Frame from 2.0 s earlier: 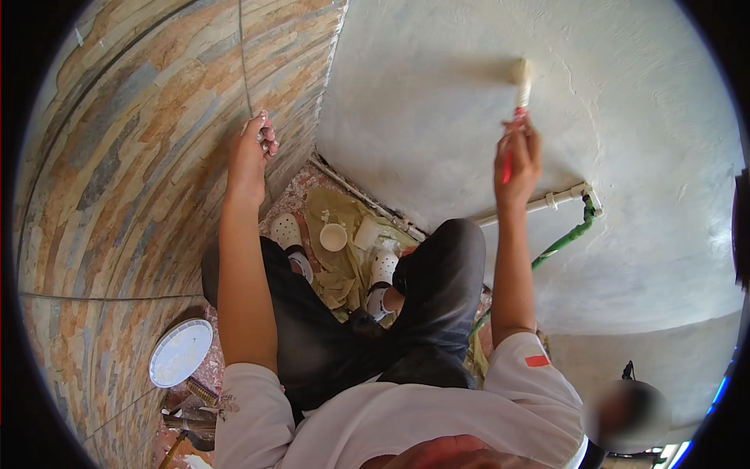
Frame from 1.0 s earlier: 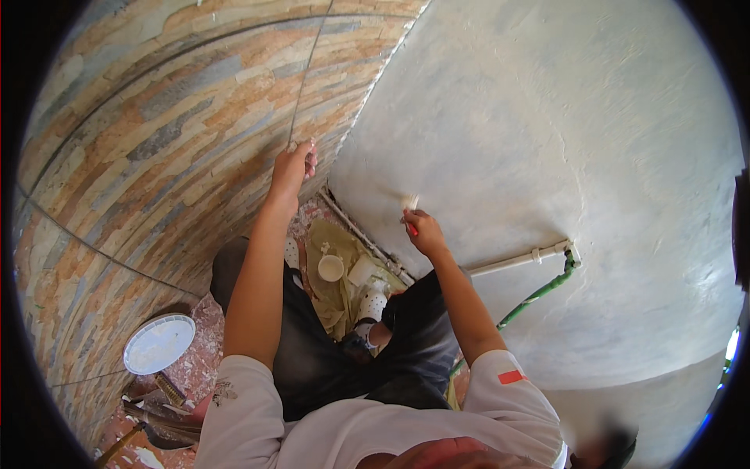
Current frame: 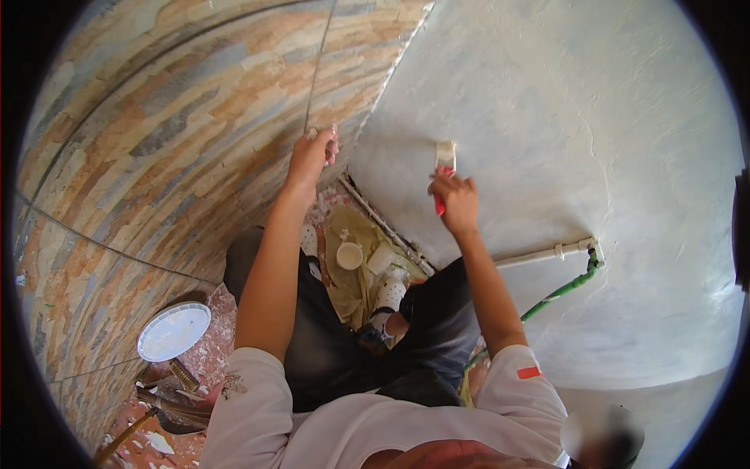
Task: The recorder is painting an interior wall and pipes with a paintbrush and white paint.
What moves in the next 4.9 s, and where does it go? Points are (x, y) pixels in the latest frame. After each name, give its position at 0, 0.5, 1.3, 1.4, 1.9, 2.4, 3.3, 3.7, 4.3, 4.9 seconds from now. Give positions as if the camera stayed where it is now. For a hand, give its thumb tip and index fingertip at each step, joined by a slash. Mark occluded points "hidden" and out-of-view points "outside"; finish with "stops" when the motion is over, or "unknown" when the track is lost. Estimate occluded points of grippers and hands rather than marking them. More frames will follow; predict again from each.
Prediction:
red-handled paintbrush: (444, 174) (543, 145) (550, 131) (508, 146) (552, 124) (428, 187) (428, 137) (458, 127) (423, 202) (426, 192)
left hand: (333, 129)/(336, 145) (334, 123)/(337, 139) (332, 123)/(335, 136) (328, 123)/(332, 136) (332, 130)/(334, 140) (334, 137)/(337, 146) (327, 135)/(330, 144) (341, 129)/(339, 140) (400, 201)/(380, 223) (401, 228)/(399, 235)
right hand: (439, 192)/(435, 193) (508, 152)/(507, 142) (521, 113)/(530, 128) (478, 146)/(486, 155) (517, 111)/(526, 115) (411, 172)/(419, 185) (410, 132)/(412, 134) (433, 132)/(440, 136) (399, 218)/(401, 214) (403, 216)/(404, 207)

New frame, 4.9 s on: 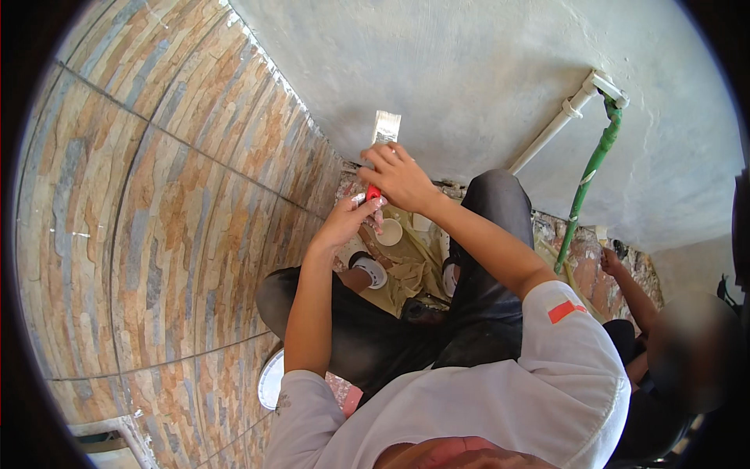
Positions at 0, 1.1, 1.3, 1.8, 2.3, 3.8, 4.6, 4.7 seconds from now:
red-handled paintbrush: (381, 152) (447, 141) (437, 105) (426, 144) (420, 180) (386, 161) stops
left hand: (379, 202)/(387, 206) (330, 183)/(327, 193) (311, 181)/(319, 182) (275, 187)/(280, 174) (274, 175)/(268, 154) (325, 192)/(307, 148) (333, 191)/(311, 148) (335, 192)/(312, 149)
right hand: (375, 189)/(369, 182) (443, 149)/(434, 160) (437, 130)/(430, 146) (423, 148)/(416, 161) (415, 173)/(409, 185) (386, 177)/(388, 184) stops

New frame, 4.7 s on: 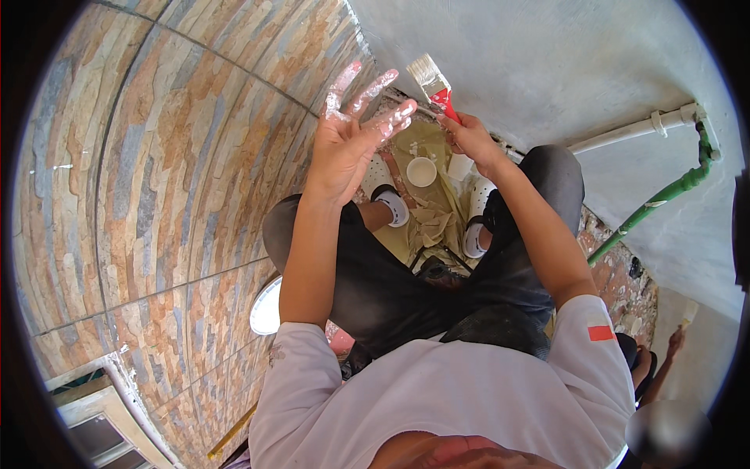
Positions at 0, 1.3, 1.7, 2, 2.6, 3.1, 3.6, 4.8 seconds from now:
red-handled paintbrush: (442, 98) (439, 100) (438, 103) (437, 103) (436, 105) (435, 105) (434, 106) (436, 170)
left hand: (382, 122)/(363, 64) (391, 128)/(352, 84) (383, 113)/(363, 75) (370, 107)/(382, 82) (347, 117)/(406, 119) (355, 119)/(404, 117) (351, 117)/(395, 119) (323, 89)/(358, 84)
right hand: (438, 118)/(437, 125) (437, 121)/(438, 129) (437, 122)/(438, 131) (435, 123)/(438, 133) (435, 126)/(436, 133) (433, 124)/(437, 134) (433, 125)/(437, 135) (438, 171)/(445, 164)

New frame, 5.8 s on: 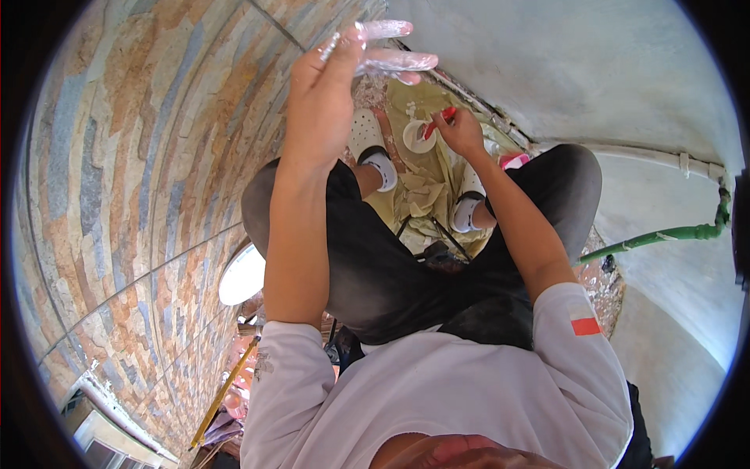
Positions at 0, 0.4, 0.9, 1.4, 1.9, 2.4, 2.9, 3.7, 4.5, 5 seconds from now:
red-handled paintbrush: (432, 124) (426, 132) (435, 128) (450, 119) (505, 73) (628, 17) (635, 14) (547, 31) outside hidden
left hand: (357, 31)/(397, 37) (341, 22)/(387, 27) (336, 26)/(359, 24) (312, 12)/(341, 23) (276, 12)/(325, 22) (270, 42)/(295, 61) (300, 21)/(311, 62) (322, 17)/(339, 53) (333, 17)/(353, 30) outside/(399, 7)
right hand: (434, 117)/(443, 122) (420, 132)/(424, 130) (437, 119)/(442, 127) (462, 108)/(458, 118) (527, 76)/(513, 77) (669, 68)/(647, 42) (628, 42)/(639, 30) (561, 57)/(557, 42) (534, 6)/(534, 1) (529, 20)/(530, 11)

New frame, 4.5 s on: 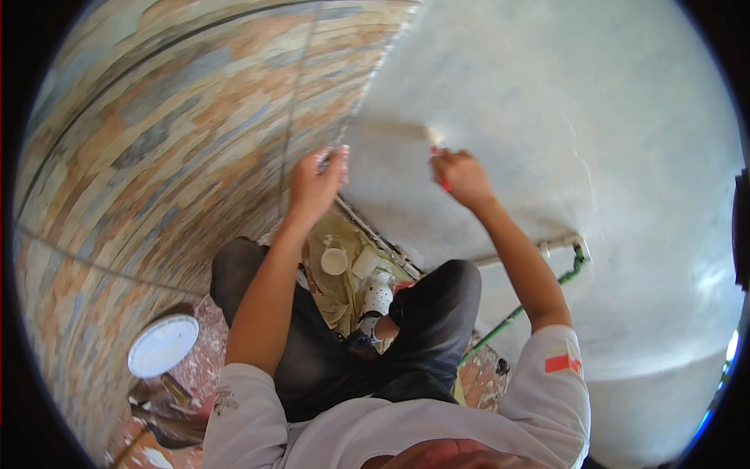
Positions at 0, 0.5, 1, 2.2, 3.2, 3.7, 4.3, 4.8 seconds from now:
red-handled paintbrush: (437, 156) hidden hidden (479, 108) (412, 174) (442, 170) (483, 163) (550, 149)
left hand: (342, 151)/(346, 163) (369, 140)/(369, 157) (364, 133)/(369, 153) (350, 150)/(344, 172) (353, 158)/(346, 178) (353, 153)/(346, 173) (357, 154)/(348, 169) (361, 152)/(349, 161)

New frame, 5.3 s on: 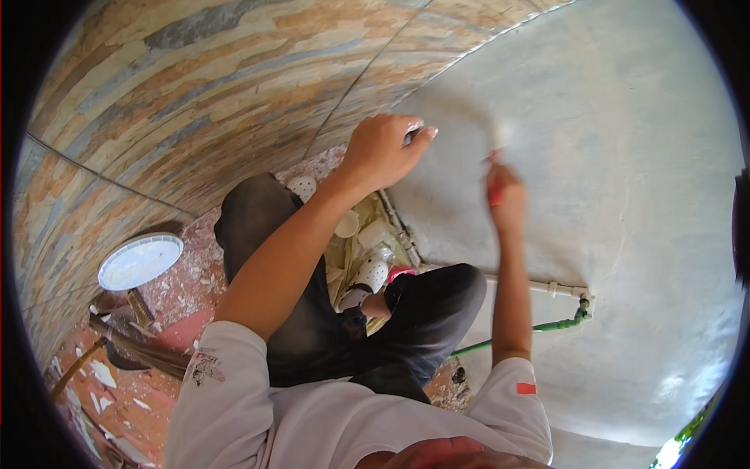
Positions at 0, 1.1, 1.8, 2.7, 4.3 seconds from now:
red-handled paintbrush: (496, 162) (507, 206) (472, 217) (579, 239) (582, 197)
left hand: (432, 130)/(411, 140) (433, 132)/(418, 136) (420, 126)/(402, 142) (405, 123)/(384, 141) (409, 126)/(386, 140)
right hand: (492, 174)/(492, 166) (493, 222)/(498, 213) (462, 233)/(466, 225) (568, 247)/(559, 243) (571, 212)/(563, 204)

